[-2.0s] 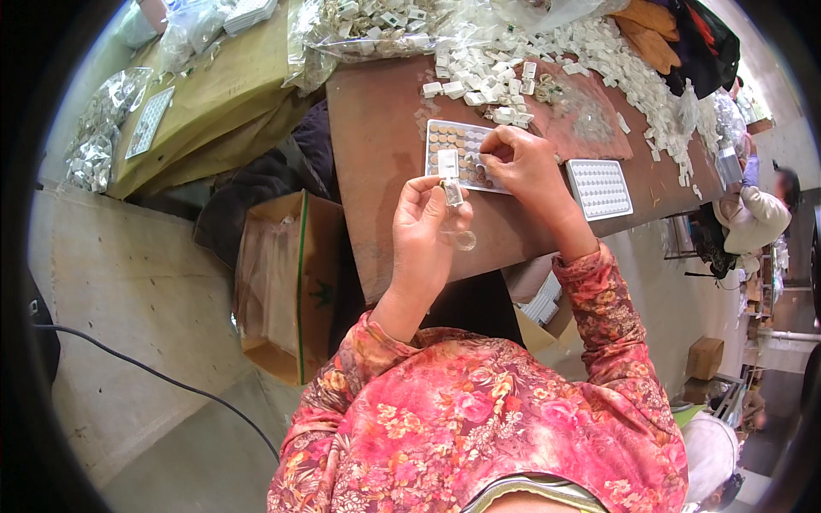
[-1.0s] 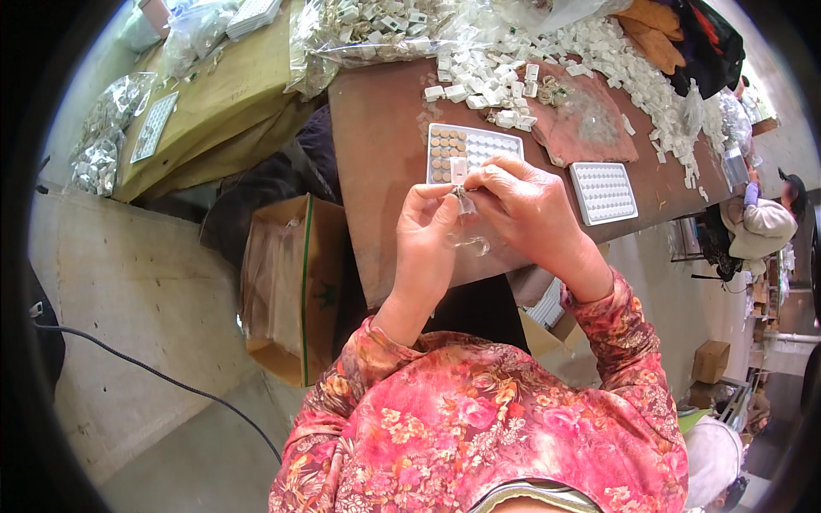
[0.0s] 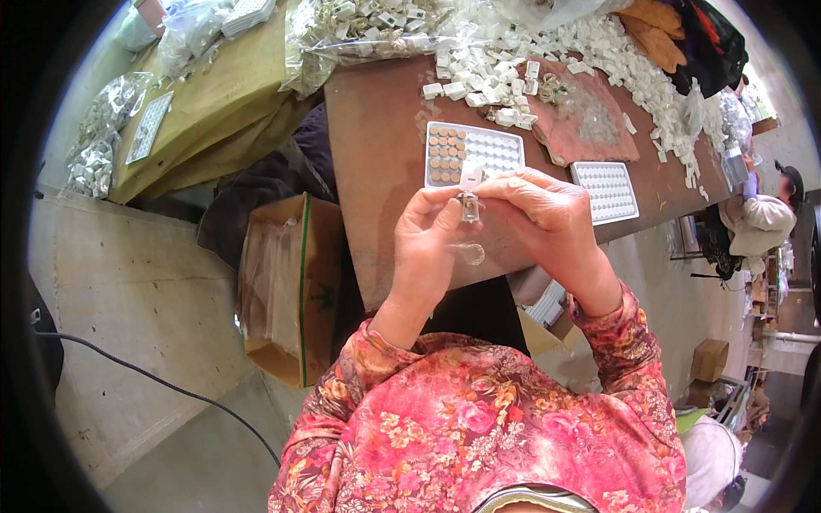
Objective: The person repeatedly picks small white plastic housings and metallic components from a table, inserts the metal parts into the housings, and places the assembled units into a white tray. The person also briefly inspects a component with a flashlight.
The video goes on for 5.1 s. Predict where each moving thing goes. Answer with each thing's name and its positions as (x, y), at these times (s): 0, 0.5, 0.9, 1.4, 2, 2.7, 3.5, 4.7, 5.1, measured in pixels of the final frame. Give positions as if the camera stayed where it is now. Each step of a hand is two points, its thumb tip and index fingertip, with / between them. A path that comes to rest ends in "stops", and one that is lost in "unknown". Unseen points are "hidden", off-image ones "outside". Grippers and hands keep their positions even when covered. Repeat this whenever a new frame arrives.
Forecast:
white plastic battery housing with coiled LED wire: (471, 192) (459, 181) (459, 186) (472, 192) (460, 185) (472, 217) (484, 224) (451, 200) (453, 201)
left hand: (454, 202)/(460, 191) (442, 197)/(448, 186) (441, 197)/(449, 185) (454, 202)/(457, 194) (445, 200)/(451, 188) (454, 213)/(478, 192) (478, 226)/(482, 213) (440, 208)/(440, 186) (447, 213)/(442, 190)
right hand: (486, 206)/(482, 192) (480, 214)/(475, 194) (493, 187)/(496, 181) (476, 198)/(478, 186) (476, 207)/(475, 178) (478, 236)/(478, 208) (485, 237)/(487, 214) (443, 115)/(430, 106) (444, 122)/(429, 115)

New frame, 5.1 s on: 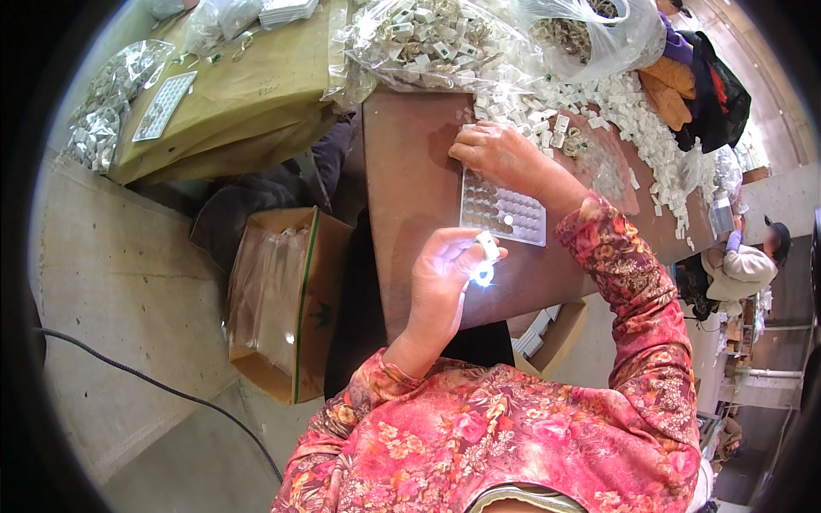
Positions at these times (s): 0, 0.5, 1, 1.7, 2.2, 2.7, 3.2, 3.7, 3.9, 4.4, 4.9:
white hinged plastic battery housing: hidden hidden hidden hidden hidden hidden hidden hidden hidden (489, 120) (453, 230)
left hand: (480, 256)/(476, 233) (461, 239)/(465, 223) (457, 234)/(466, 221) (470, 237)/(478, 229) (473, 238)/(482, 231) (467, 238)/(477, 231) (497, 88)/(519, 57) (482, 108)/(476, 98) (485, 110)/(487, 96) (488, 126)/(493, 109) (486, 239)/(492, 227)
right hand: (473, 161)/(460, 152) (468, 145)/(464, 140) (492, 230)/(491, 225) (495, 248)/(497, 241) (498, 244)/(503, 243) (493, 250)/(497, 246) (537, 284)/(543, 273) (572, 261)/(571, 254) (558, 169)/(557, 160) (541, 159)/(539, 157) (572, 216)/(576, 209)

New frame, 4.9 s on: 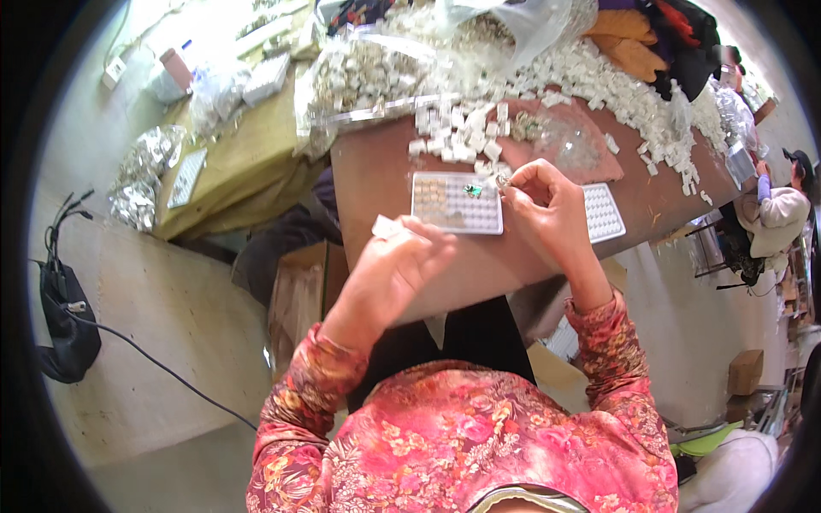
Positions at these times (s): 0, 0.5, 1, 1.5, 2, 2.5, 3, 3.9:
white hinged plastic battery housing: (386, 228) (396, 287) (419, 292) (442, 271) (455, 267) (468, 281) (455, 266) (454, 267)
coiled LED wire with small circuit board: (491, 183) (470, 284) (468, 276) (487, 297) (487, 299) (475, 327) (483, 312) (483, 312)
left hand: (417, 230)/(423, 220) (429, 272)/(431, 271) (457, 277)/(453, 276) (447, 275)/(453, 256) (455, 284)/(447, 268) (463, 301)/(458, 287) (455, 280)/(448, 273) (452, 278)/(447, 274)
right hand: (509, 192)/(515, 185) (487, 287)/(489, 285) (475, 297)/(479, 282) (492, 266)/(487, 266) (483, 272)/(480, 274) (472, 299)/(479, 293) (478, 292)/(480, 288) (468, 297)/(471, 298)

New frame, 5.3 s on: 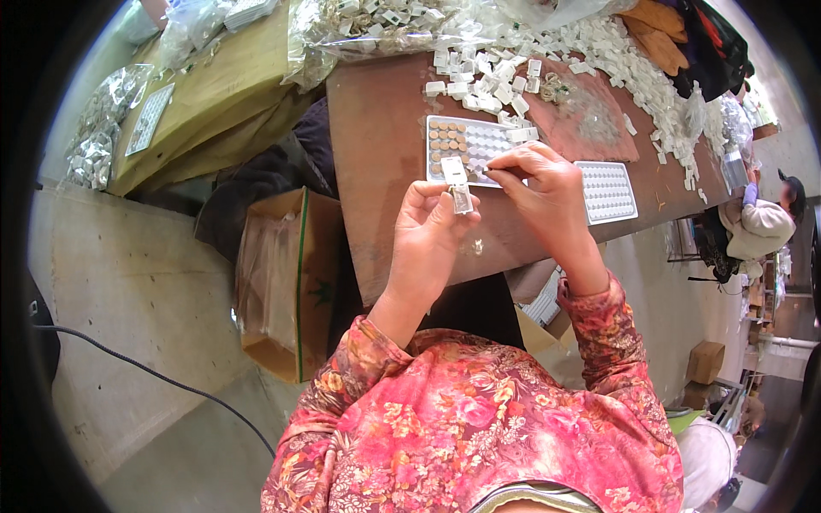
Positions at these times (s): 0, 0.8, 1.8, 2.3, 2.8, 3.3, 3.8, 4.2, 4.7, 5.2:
white hinged plastic battery housing: (458, 185) (472, 192) (455, 182) (467, 191) (467, 191) (480, 216) (494, 217) (497, 232) (516, 253) (491, 202)
coiled LED wire with small circuit board: (477, 245) (483, 250) (471, 242) (476, 253) (470, 256) (480, 261) (491, 267) (502, 272) (527, 298) hidden
small button cell battery: (485, 171) (471, 196) hidden hidden hidden hidden hidden hidden hidden hidden
left hand: (440, 196)/(444, 185) (456, 200)/(459, 193) (439, 191)/(443, 183) (453, 196)/(457, 189) (446, 198)/(456, 188) (460, 207)/(482, 193) (478, 221)/(495, 200) (487, 231)/(492, 218) (501, 247)/(518, 235) (476, 204)/(481, 186)
right hand: (496, 177)/(493, 168) (491, 205)/(483, 191) (477, 174)/(480, 168) (478, 199)/(480, 191) (498, 186)/(491, 169) (485, 231)/(488, 203) (497, 231)/(499, 207) (506, 243)/(500, 221) (517, 263)/(525, 247) (606, 160)/(606, 152)

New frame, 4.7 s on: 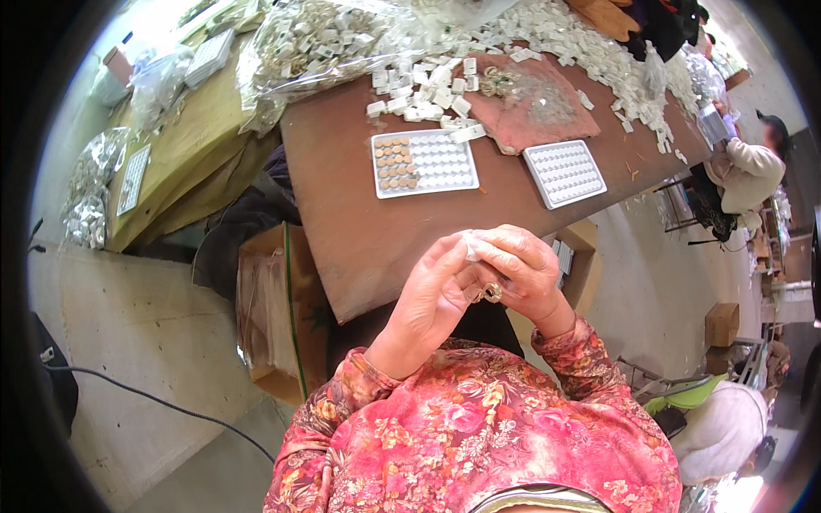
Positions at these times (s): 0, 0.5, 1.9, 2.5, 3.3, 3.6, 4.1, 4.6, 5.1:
white hinged plastic battery housing: (471, 250) (440, 206) (433, 209) (435, 208) (435, 196) (428, 192) (431, 195) (438, 198) (449, 203)
coiled LED wire with small circuit board: (490, 292) hidden (448, 242) (445, 244) (448, 235) (436, 227) (435, 235) (441, 242) (450, 246)
left hand: (455, 247)/(472, 233) (425, 210)/(428, 192) (417, 211)/(422, 197) (415, 208)/(423, 196) (416, 196)/(426, 187) (410, 191)/(416, 181) (413, 194)/(423, 181) (419, 196)/(430, 183) (431, 200)/(444, 187)
right hand: (475, 260)/(476, 243) (559, 141)/(559, 132) (531, 112)/(532, 116) (529, 116)/(526, 106) (463, 168)/(464, 165) (447, 172)/(451, 172) (451, 188)/(454, 185) (454, 193)/(458, 185) (467, 199)/(467, 189)

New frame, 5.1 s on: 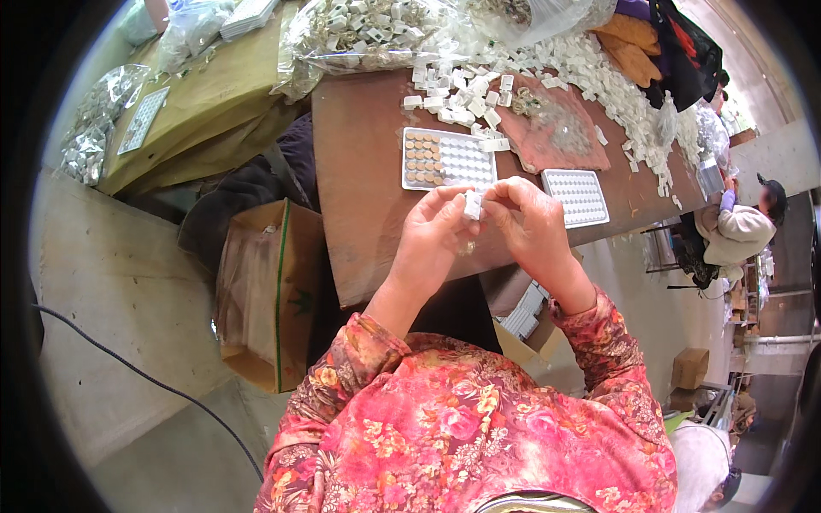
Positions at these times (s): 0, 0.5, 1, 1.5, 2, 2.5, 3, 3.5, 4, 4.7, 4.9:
white hinged plastic battery housing: (473, 205) (474, 210) (472, 211) (476, 226) hidden hidden hidden hidden hidden hidden hidden
white hinged plastic battery housing: hidden hidden hidden hidden hidden hidden (432, 86) (431, 205) (434, 235) (410, 228) (404, 230)
coiled LED wire with small circuit board: hidden hidden hidden hidden hidden hidden (510, 112) (531, 132) (545, 135) (497, 218) (491, 254)
left hand: (457, 199)/(470, 189) (460, 204)/(470, 195) (458, 202)/(469, 195) (473, 220)/(473, 213) (418, 86)/(398, 79) (410, 78)/(399, 76) (429, 88)/(422, 85) (416, 182)/(415, 188) (448, 227)/(452, 208) (453, 223)/(452, 205) (447, 217)/(449, 201)
right hand: (491, 205)/(493, 195) (490, 209)/(493, 201) (484, 209)/(488, 205) (501, 220)/(505, 207) (526, 263)/(529, 257) (546, 188)/(545, 183) (514, 100)/(511, 95) (546, 123)/(544, 119) (568, 139)/(566, 134) (524, 221)/(526, 219) (527, 245)/(532, 246)

